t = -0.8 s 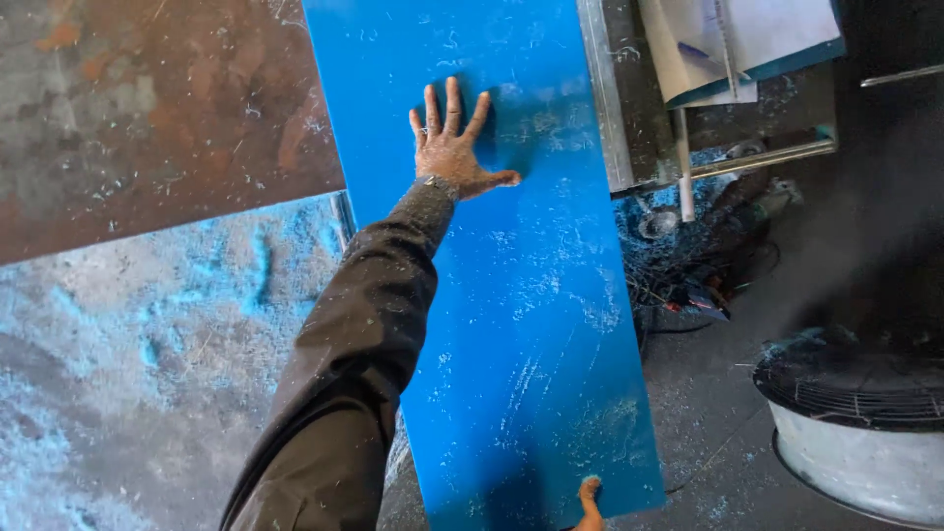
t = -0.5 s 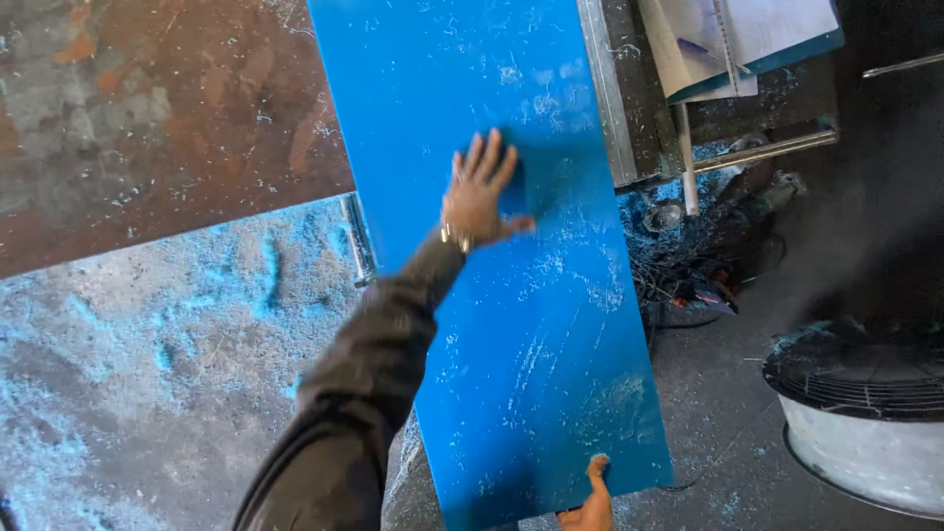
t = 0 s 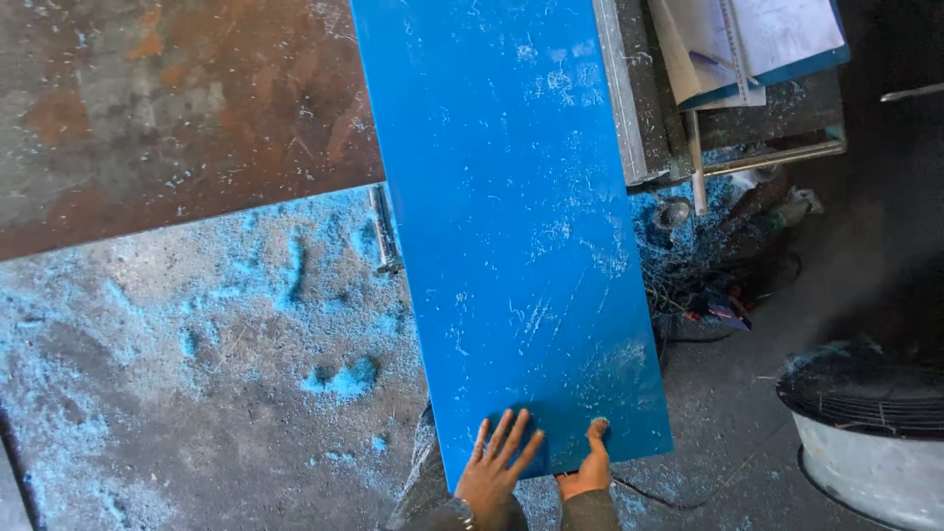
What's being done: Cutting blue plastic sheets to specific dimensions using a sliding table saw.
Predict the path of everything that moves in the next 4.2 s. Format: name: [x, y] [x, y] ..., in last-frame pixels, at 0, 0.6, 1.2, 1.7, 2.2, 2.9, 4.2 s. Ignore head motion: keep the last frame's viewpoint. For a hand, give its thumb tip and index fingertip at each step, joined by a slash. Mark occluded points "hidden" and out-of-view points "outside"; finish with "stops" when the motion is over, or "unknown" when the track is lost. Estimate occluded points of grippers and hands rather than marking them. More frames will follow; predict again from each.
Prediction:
large blue plastic sheet: [513, 236] [504, 235] [497, 207] [496, 172] [488, 126] [473, 69] outside
left hand: [522, 501]/[539, 429] [502, 440]/[534, 386] [490, 395]/[527, 321] [484, 327]/[520, 254] [478, 287]/[511, 198] [459, 209]/[489, 114] [471, 190]/[461, 164]
right hand: [601, 420]/[579, 413] [587, 395]/[560, 382] [578, 331]/[550, 322] [563, 270]/[538, 264] [564, 270]/[568, 200] [552, 149]/[538, 106] [526, 76]/[511, 7]

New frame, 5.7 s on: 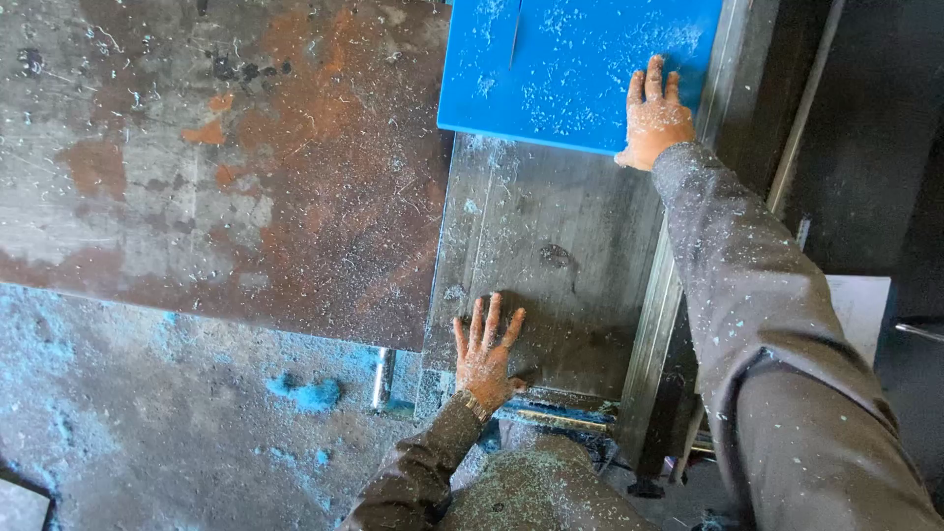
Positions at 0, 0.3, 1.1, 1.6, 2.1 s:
large blue plastic sheet: [578, 71] [570, 60] outside outside hidden
left hand: [526, 391]/[521, 308] [519, 387]/[517, 304] [499, 397]/[496, 313] [497, 400]/[494, 311] [421, 507]/[433, 483]
right hand: [618, 161]/[639, 68] [617, 133]/[637, 41] [623, 23]/outside [612, 91]/[629, 63] outside

